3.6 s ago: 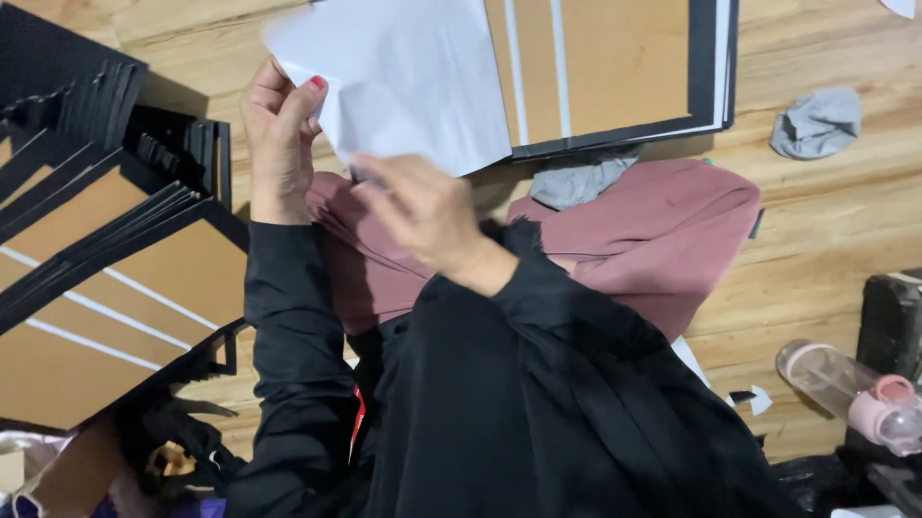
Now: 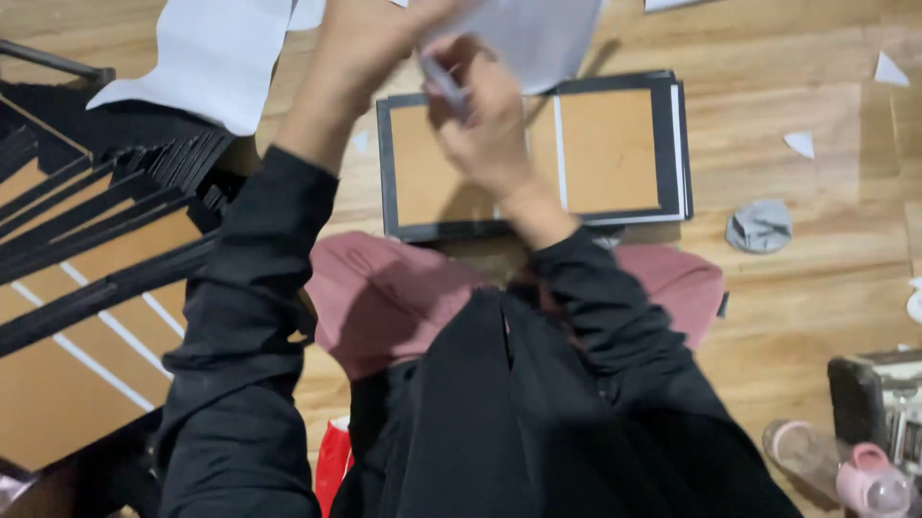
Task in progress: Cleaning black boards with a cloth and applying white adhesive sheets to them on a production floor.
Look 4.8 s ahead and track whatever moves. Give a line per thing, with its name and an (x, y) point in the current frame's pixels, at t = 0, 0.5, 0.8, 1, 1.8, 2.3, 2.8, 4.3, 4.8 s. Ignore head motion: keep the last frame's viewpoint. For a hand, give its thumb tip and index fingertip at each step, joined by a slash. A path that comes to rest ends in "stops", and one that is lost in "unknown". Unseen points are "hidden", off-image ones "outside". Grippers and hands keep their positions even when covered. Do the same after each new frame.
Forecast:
white adhesive sheet: (526, 32) (339, 108) (274, 135) (382, 142) (528, 144) stops
right hand: (439, 82)/(441, 58) (544, 112)/(560, 100) (495, 148)/(517, 150) (590, 149)/(600, 138) (677, 144)/(682, 149) (674, 147)/(678, 151) (667, 144)/(675, 149) (667, 148)/(676, 154) (681, 134)/(705, 107)

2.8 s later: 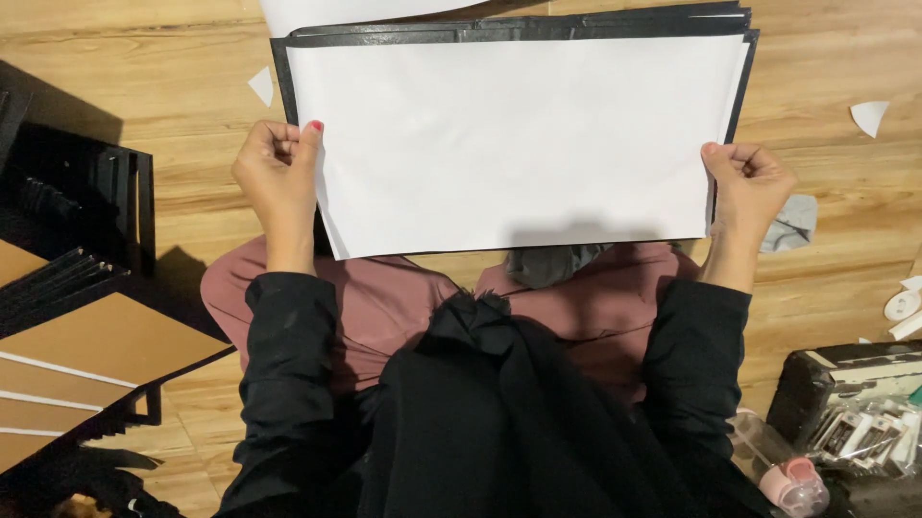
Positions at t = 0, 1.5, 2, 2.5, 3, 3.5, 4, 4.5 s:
left hand: (312, 123)/(301, 144) (311, 128)/(298, 155) (292, 104)/(251, 77) (496, 139)/(454, 76) (462, 136)/(395, 71) (414, 92)/(387, 36) (459, 162)/(399, 87) (324, 129)/(242, 96)
right hand: (707, 144)/(715, 156) (705, 146)/(715, 159) (732, 142)/(779, 120) (589, 95)/(657, 61) (638, 114)/(708, 87) (707, 44)/(743, 7) (467, 92)/(507, 38) (746, 137)/(824, 142)

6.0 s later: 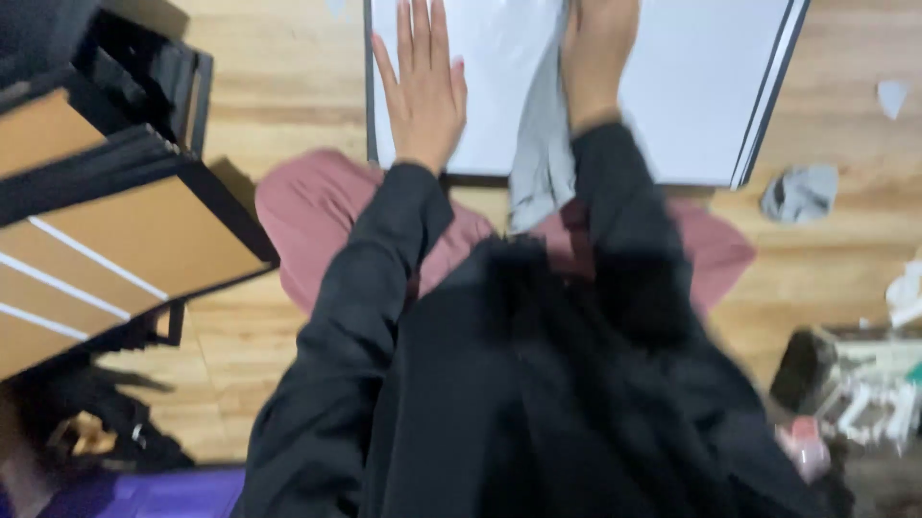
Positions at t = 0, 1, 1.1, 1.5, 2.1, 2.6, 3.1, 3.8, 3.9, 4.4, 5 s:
grey wiping cloth: hidden (499, 113) (482, 138) (458, 125) (459, 115) (453, 104) (459, 111) (417, 131) (401, 135) (429, 187) (664, 151)
left hand: (458, 61)/(438, 7) (415, 52)/outside (408, 52)/outside (408, 52)/outside (378, 45)/outside (378, 48)/outside (380, 49)/outside (330, 38)/outside (310, 36)/outside (308, 39)/outside (440, 39)/outside

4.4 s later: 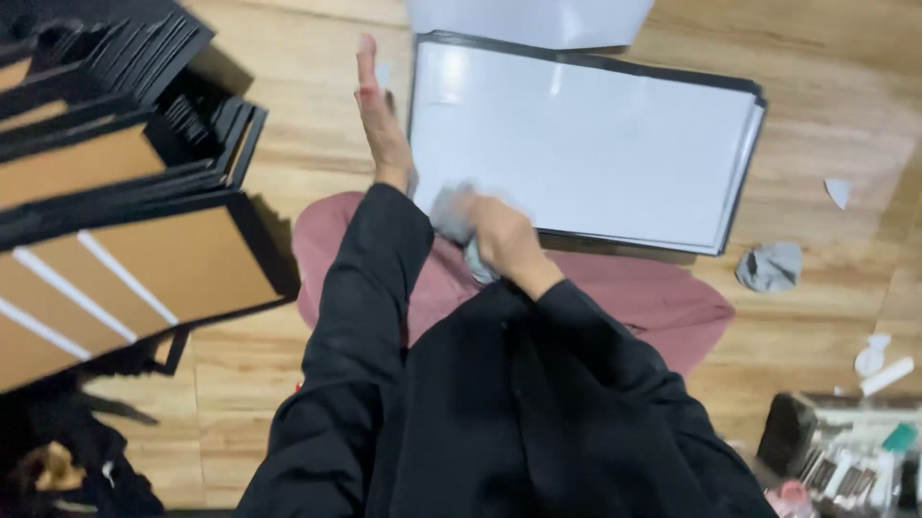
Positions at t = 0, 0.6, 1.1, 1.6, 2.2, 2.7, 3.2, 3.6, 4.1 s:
grey wiping cloth: (461, 219) (654, 203) (603, 197) (605, 185) (635, 133) (583, 146) (551, 165) (566, 194) (640, 199)
left hand: (362, 91)/(368, 40) (470, 98)/(451, 52) (580, 147)/(581, 92) (579, 147)/(577, 90) (519, 110)/(517, 58) (514, 108)/(510, 57) (471, 98)/(463, 51) (459, 99)/(450, 51) (457, 98)/(449, 52)
right hand: (485, 213)/(459, 197) (716, 110)/(753, 82) (612, 119)/(649, 81) (605, 115)/(653, 70) (578, 155)/(621, 100) (531, 204)/(565, 142) (507, 236)/(529, 168) (563, 116)/(593, 68) (686, 132)/(733, 106)

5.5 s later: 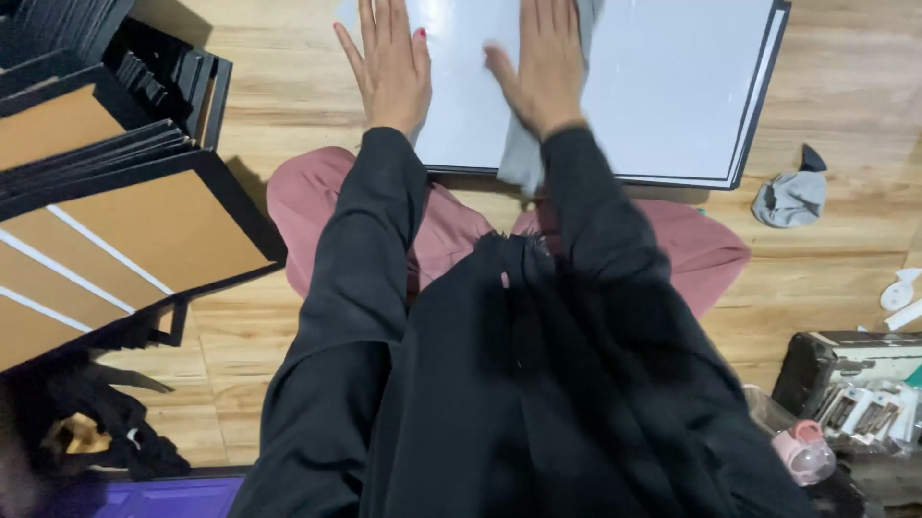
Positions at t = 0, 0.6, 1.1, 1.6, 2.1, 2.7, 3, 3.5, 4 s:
grey wiping cloth: (526, 137) (444, 24) (423, 8) (432, 26) (441, 182) (532, 70) (720, 130) (533, 88) (737, 113)
left hand: (414, 32)/outside (319, 10)/outside (314, 12)/outside (302, 21)/outside (300, 18)/outside (449, 49)/outside (451, 43)/outside (522, 76)/(521, 18) (507, 68)/(506, 9)
right hand: (484, 64)/outside (405, 116)/(395, 42) (386, 101)/(383, 34) (401, 104)/(410, 22) (429, 218)/(430, 208) (511, 88)/(544, 38) (710, 142)/(746, 130) (532, 81)/(544, 51) (763, 100)/(764, 95)

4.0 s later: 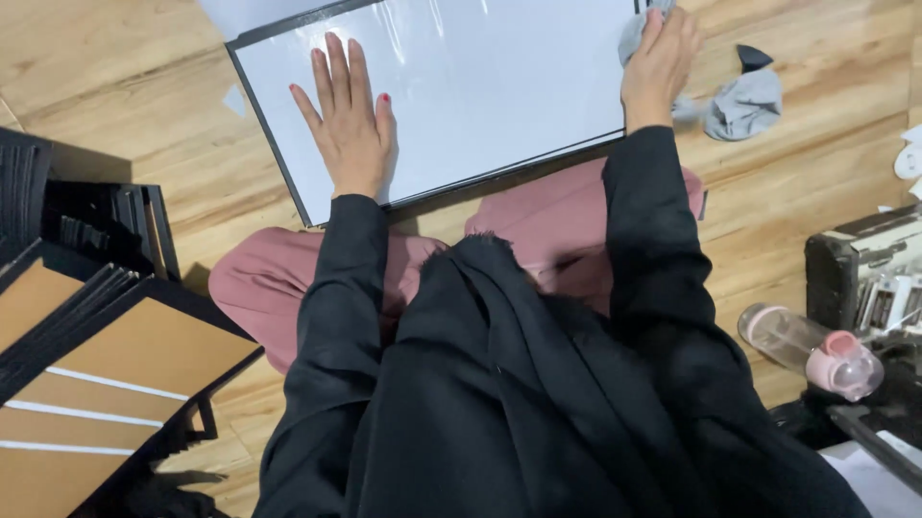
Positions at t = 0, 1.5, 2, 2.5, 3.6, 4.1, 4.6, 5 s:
grey wiping cloth: (645, 43) outside (549, 6) hidden (524, 68) (532, 108) (658, 98) (674, 98)
right hand: (663, 21)/(668, 13) outside outside unknown

